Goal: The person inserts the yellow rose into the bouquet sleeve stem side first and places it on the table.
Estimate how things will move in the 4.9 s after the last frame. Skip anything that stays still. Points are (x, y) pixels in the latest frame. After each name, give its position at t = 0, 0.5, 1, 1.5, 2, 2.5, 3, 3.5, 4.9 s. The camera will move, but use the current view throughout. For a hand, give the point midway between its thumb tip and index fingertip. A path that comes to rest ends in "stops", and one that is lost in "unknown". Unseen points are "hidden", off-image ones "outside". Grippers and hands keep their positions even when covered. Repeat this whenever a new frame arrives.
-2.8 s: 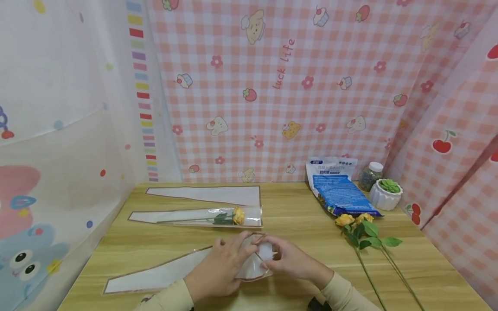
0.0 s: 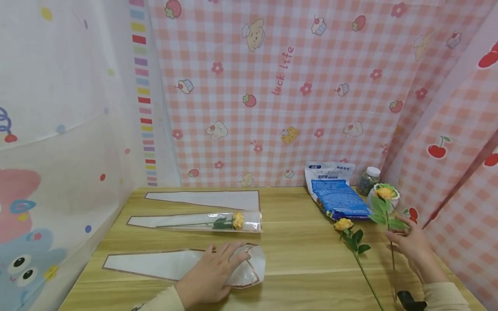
yellow rose: (387, 221) (388, 218) (385, 215) (368, 209) (339, 213) (314, 224) (293, 233) (287, 236) (284, 237)
left hand: (241, 265) (242, 266) (242, 265) (243, 265) (245, 265) (248, 266) (249, 263) (250, 261) (248, 250)
right hand: (381, 222) (375, 218) (375, 209) (361, 206) (336, 204) (317, 210) (299, 219) (292, 223) (293, 226)

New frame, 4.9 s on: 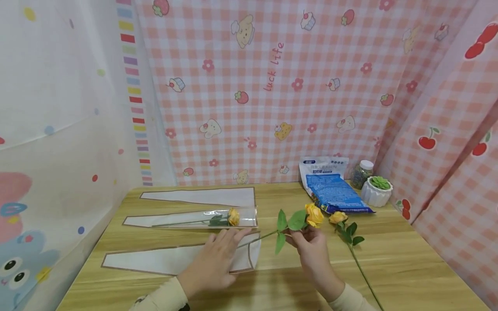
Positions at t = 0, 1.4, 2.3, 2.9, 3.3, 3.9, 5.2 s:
yellow rose: (277, 232) (252, 239) (251, 240) (247, 241) (241, 245) (238, 245) (234, 246)
clear bouquet sleeve: (185, 259) (183, 255) (179, 258) (179, 256) (179, 254) (176, 252) (177, 250)
left hand: (243, 246) (235, 241) (232, 241) stops
right hand: (287, 221) (276, 219) (280, 216) (276, 221) (269, 229) (267, 231) (261, 229)

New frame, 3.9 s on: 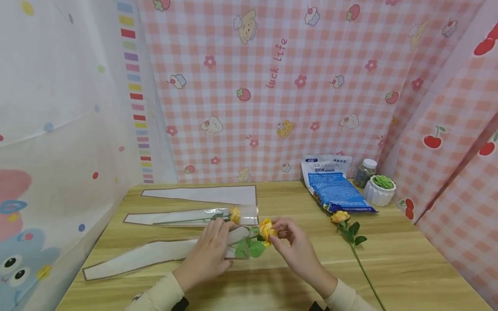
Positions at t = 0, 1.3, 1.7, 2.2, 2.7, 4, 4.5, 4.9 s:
yellow rose: (240, 244) (235, 245) (232, 247) (230, 248) (228, 250) (232, 248) (238, 235) (225, 234)
clear bouquet sleeve: (177, 251) (178, 249) (180, 249) (178, 248) (182, 245) (183, 243) (185, 233) (187, 234)
left hand: (233, 238) (232, 237) (232, 238) (233, 238) (233, 240) (236, 232) (238, 225) (243, 223)
right hand: (269, 230) (263, 228) (257, 230) (256, 227) (258, 242) (255, 235) (261, 226) (258, 226)

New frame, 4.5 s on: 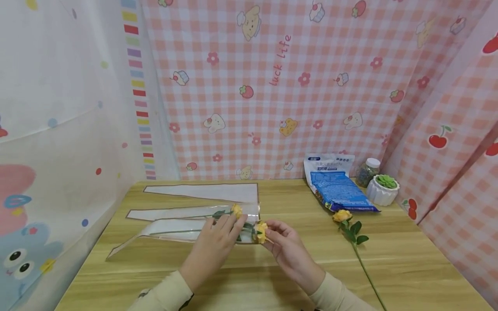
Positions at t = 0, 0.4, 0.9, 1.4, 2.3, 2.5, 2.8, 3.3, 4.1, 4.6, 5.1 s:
yellow rose: (240, 233) (226, 232) (237, 238) (229, 239) (228, 245) (227, 245) (210, 247) stops
clear bouquet sleeve: (187, 230) (189, 231) (186, 243) (188, 241) (189, 244) stops
left hand: (239, 223) (244, 221) (241, 224) (228, 225) (237, 230) (233, 232) (216, 232) (197, 235) (187, 237) stops
right hand: (262, 224) (260, 224) (260, 225) (260, 226) (248, 235) (248, 237) (250, 238) (251, 239) (255, 238) (264, 226) (266, 193)

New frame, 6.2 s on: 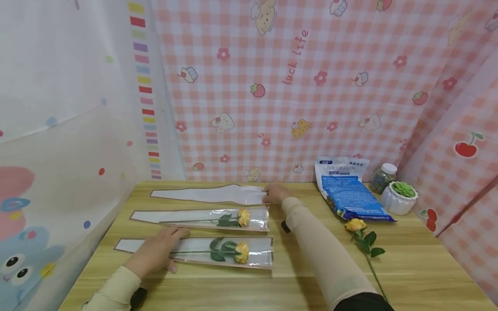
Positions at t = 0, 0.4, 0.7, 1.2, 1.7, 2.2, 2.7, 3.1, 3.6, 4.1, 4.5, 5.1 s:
clear bouquet sleeve: (214, 194) (224, 188) (225, 192) (221, 197) (221, 196) (218, 197) (220, 197) (221, 194) (225, 187) (212, 173) (210, 180) (208, 210)
left hand: (187, 246) (186, 248) (186, 250) (186, 250) (186, 250) (185, 250) (185, 250) (185, 250) (185, 250) (210, 238) (211, 205) (169, 227)
right hand: (260, 195) (267, 188) (270, 186) (270, 180) (263, 182) (262, 184) (260, 191) (261, 186) (259, 179) (239, 167) (245, 174) (266, 201)

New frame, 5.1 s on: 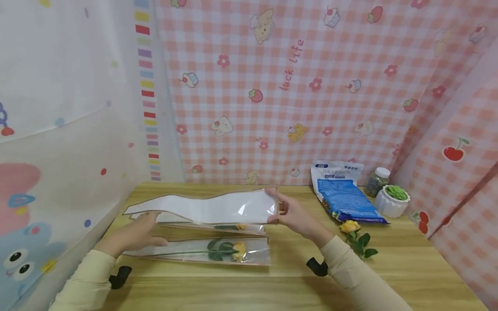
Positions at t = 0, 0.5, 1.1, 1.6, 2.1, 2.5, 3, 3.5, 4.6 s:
clear bouquet sleeve: (206, 210) (204, 230) (199, 236) (201, 234) (201, 233) (198, 234) (191, 240) (187, 243) (182, 247)
left hand: (168, 227) (190, 228) (257, 246) (248, 243) (248, 242) (249, 237) (247, 237) (246, 240) (243, 241)
right hand: (263, 202) (258, 214) (251, 222) (252, 224) (253, 229) (253, 228) (253, 235) (261, 229) (358, 233)

